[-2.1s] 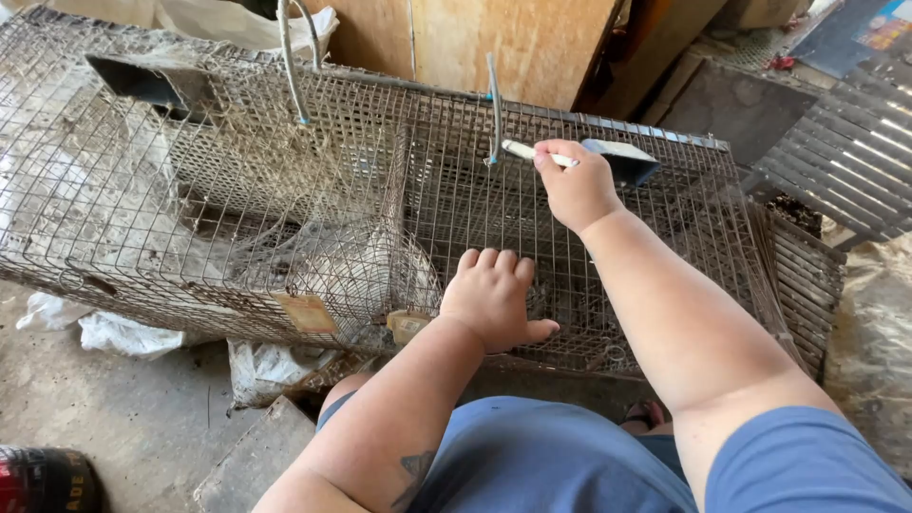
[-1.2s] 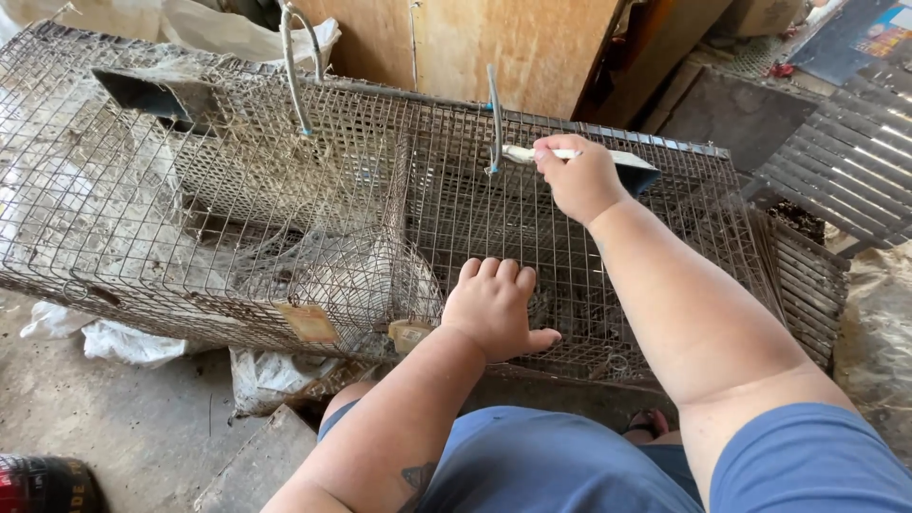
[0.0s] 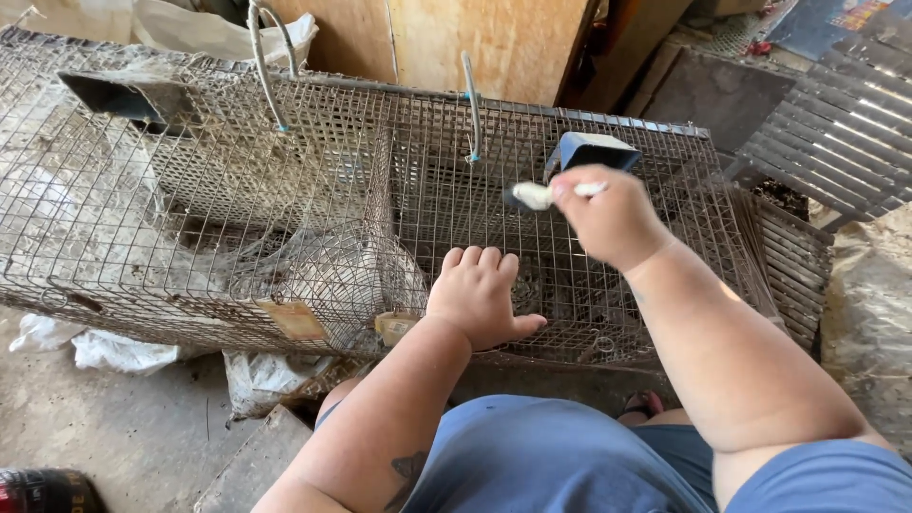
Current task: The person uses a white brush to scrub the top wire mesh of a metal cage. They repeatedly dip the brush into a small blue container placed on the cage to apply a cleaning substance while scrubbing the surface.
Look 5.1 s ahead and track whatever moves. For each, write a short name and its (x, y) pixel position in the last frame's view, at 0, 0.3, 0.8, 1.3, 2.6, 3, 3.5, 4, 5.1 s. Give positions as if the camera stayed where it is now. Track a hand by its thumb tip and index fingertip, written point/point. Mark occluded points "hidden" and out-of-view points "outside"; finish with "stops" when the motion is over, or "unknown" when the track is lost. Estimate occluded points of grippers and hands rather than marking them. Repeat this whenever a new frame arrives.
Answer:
white paintbrush with dark bristles: (550, 194) (561, 206) (587, 201) (570, 220) (582, 233) (586, 210) (510, 249) (498, 247) (529, 66)
left hand: (537, 322)/(506, 276) (536, 323)/(508, 268) (536, 324)/(507, 265) (535, 322)/(507, 268) (544, 323)/(516, 249) (547, 323)/(515, 244) (521, 287)/(523, 248) (501, 269)/(497, 250) (545, 72)/(520, 89)
right hand: (560, 190)/(551, 188) (571, 214)/(567, 206) (595, 208)/(598, 198) (573, 227)/(574, 218) (587, 242)/(588, 233) (587, 234)/(593, 219) (562, 272)/(565, 242) (566, 263)/(582, 226) (558, 274)/(577, 238)

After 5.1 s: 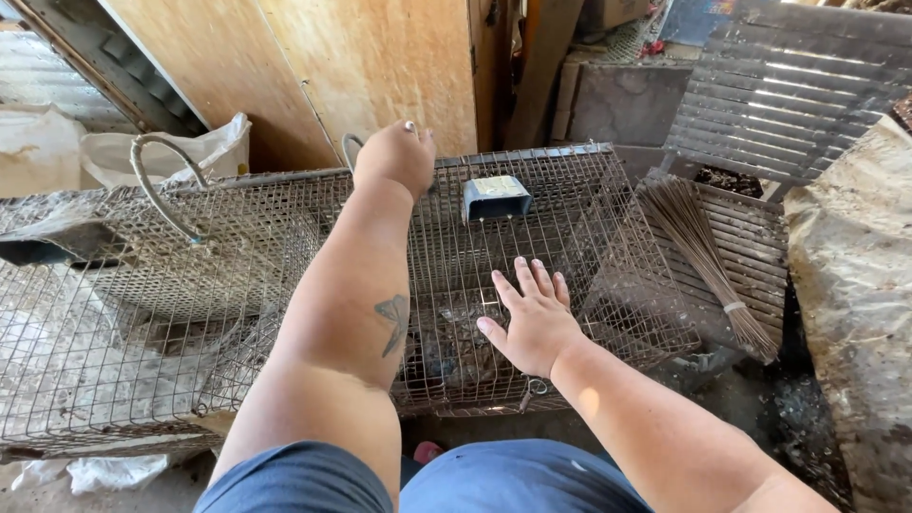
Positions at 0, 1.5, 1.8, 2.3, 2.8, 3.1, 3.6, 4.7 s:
white paintbrush with dark bristles: (412, 130) (454, 148) (447, 120) (448, 122) (467, 121) (478, 114) (484, 138) (438, 131)
left hand: (425, 133)/(412, 150) (433, 155)/(463, 132) (424, 90)/(441, 126) (464, 144)/(444, 144) (483, 129)/(468, 139) (497, 112)/(480, 125) (489, 116)/(480, 135) (445, 136)/(429, 134)

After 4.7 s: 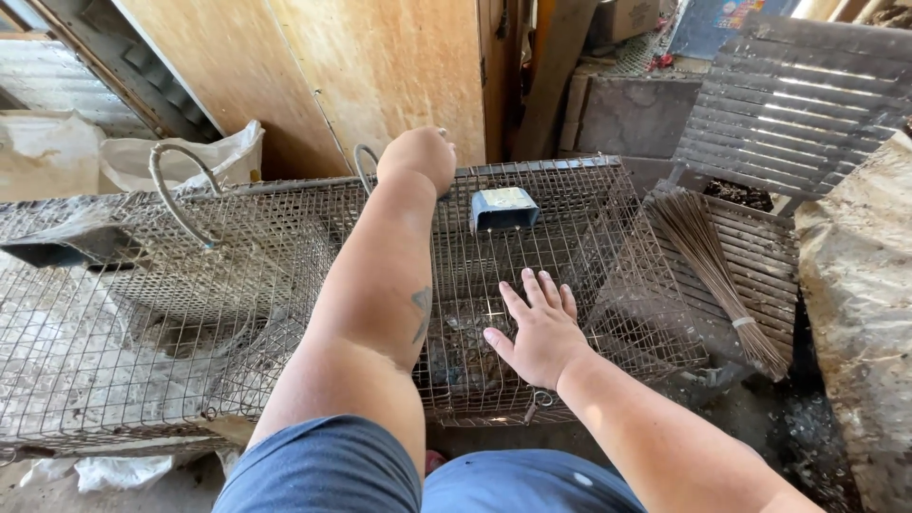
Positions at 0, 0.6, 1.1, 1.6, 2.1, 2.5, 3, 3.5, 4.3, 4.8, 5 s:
white paintbrush with dark bristles: (446, 141) (486, 276) (499, 290) (546, 268) (581, 167) (572, 156) (538, 155) (521, 151) (504, 158) (525, 162) (498, 165)
left hand: (453, 146)/(437, 144) (501, 318)/(498, 298) (487, 335)/(444, 278) (483, 336)/(443, 278) (485, 335)/(442, 279) (481, 333)/(440, 277) stops
right hand: (484, 331)/(504, 288) (497, 342)/(511, 273) (502, 331)/(500, 291) (562, 273)/(560, 262) (585, 162)/(587, 168) (584, 170)/(590, 168) (550, 161)/(556, 163) (526, 149)/(535, 148) (515, 149)/(509, 153) (524, 154)/(519, 156) (505, 161)/(499, 160)

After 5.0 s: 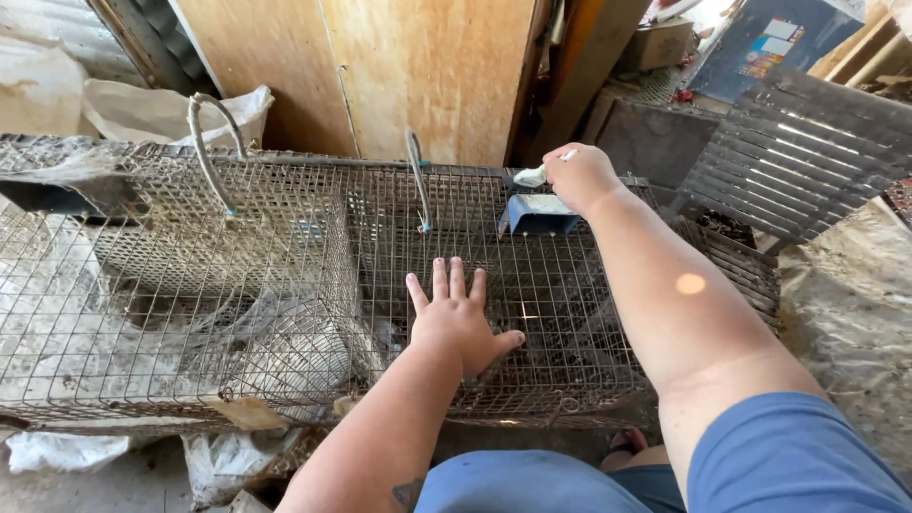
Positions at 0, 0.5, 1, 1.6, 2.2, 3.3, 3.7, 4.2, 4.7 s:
white paintbrush with dark bristles: (542, 171) (523, 170) (518, 168) (609, 193) (645, 198) (671, 176) (645, 167) (612, 262) (529, 295)
right hand: (551, 168)/(542, 167) (533, 164)/(525, 164) (517, 161)/(507, 162) (626, 202)/(625, 202) (663, 208)/(664, 200) (663, 173)/(652, 184) (654, 168)/(651, 166) (612, 280)/(613, 265) (532, 332)/(536, 288)

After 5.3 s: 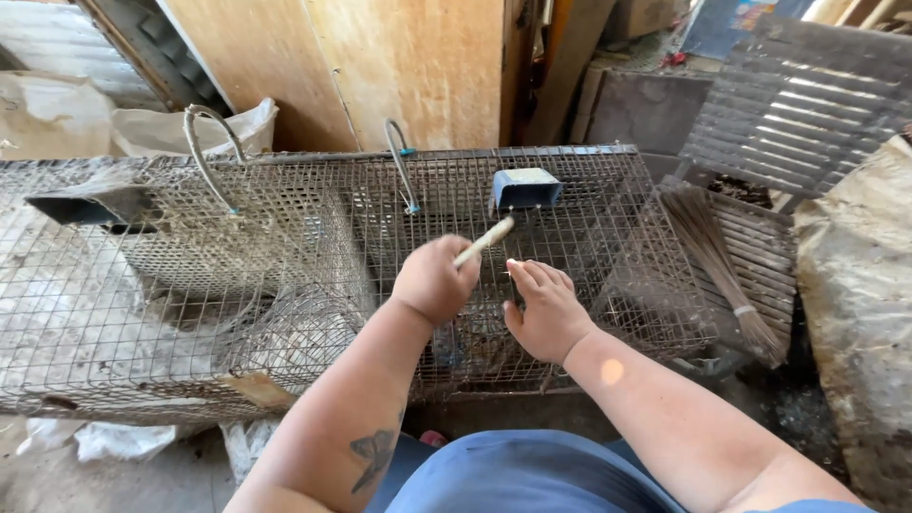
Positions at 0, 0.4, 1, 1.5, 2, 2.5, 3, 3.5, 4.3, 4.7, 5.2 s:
white paintbrush with dark bristles: (484, 241) (460, 167) (467, 164) (482, 132) (499, 151) (503, 149) (506, 147) (501, 150) (537, 257) (617, 228) (595, 178)
left hand: (483, 266)/(481, 265) (454, 170)/(448, 173) (432, 160)/(435, 149) (470, 152)/(468, 148) (497, 137)/(492, 146) (516, 145)/(511, 150) (510, 151)/(509, 154) (502, 178)/(501, 188) (501, 303)/(455, 254) (499, 305)/(459, 261) (499, 308)/(461, 260)
right hand: (506, 307)/(511, 262) (504, 311)/(504, 274) (505, 313)/(505, 281) (504, 315)/(503, 283) (501, 315)/(502, 283) (501, 315)/(501, 283) (503, 313)/(502, 281) (504, 310)/(514, 254) (551, 275)/(547, 258) (634, 220)/(629, 237) (605, 169)/(608, 171)

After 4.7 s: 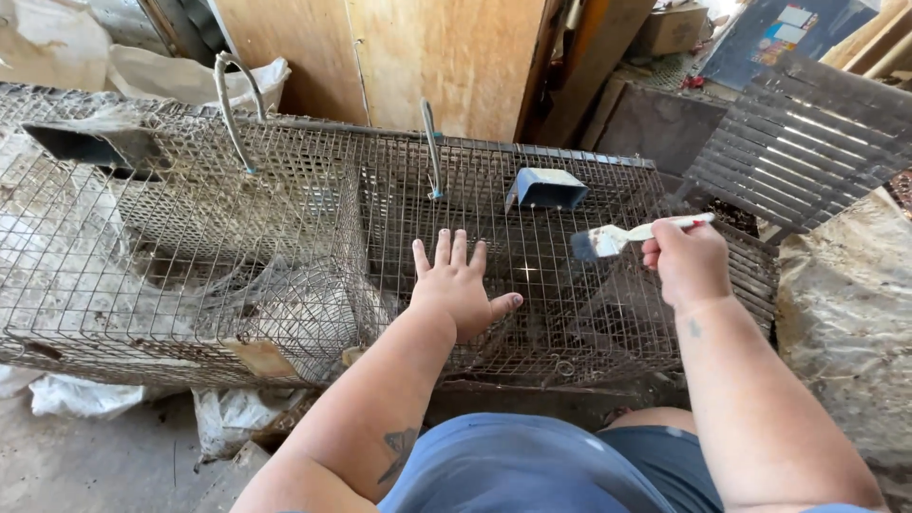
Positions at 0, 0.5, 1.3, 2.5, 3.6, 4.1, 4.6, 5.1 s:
white paintbrush with dark bristles: (636, 234) (618, 183) (639, 156) (519, 138) (615, 202) (615, 209) (663, 226) (600, 232)
right hand: (654, 229)/(646, 244) (630, 175)/(631, 178) (637, 154)/(643, 155) (531, 124)/(527, 130) (638, 200)/(648, 196) (625, 198)/(625, 199) (657, 217)/(649, 217) (617, 216)/(607, 216)

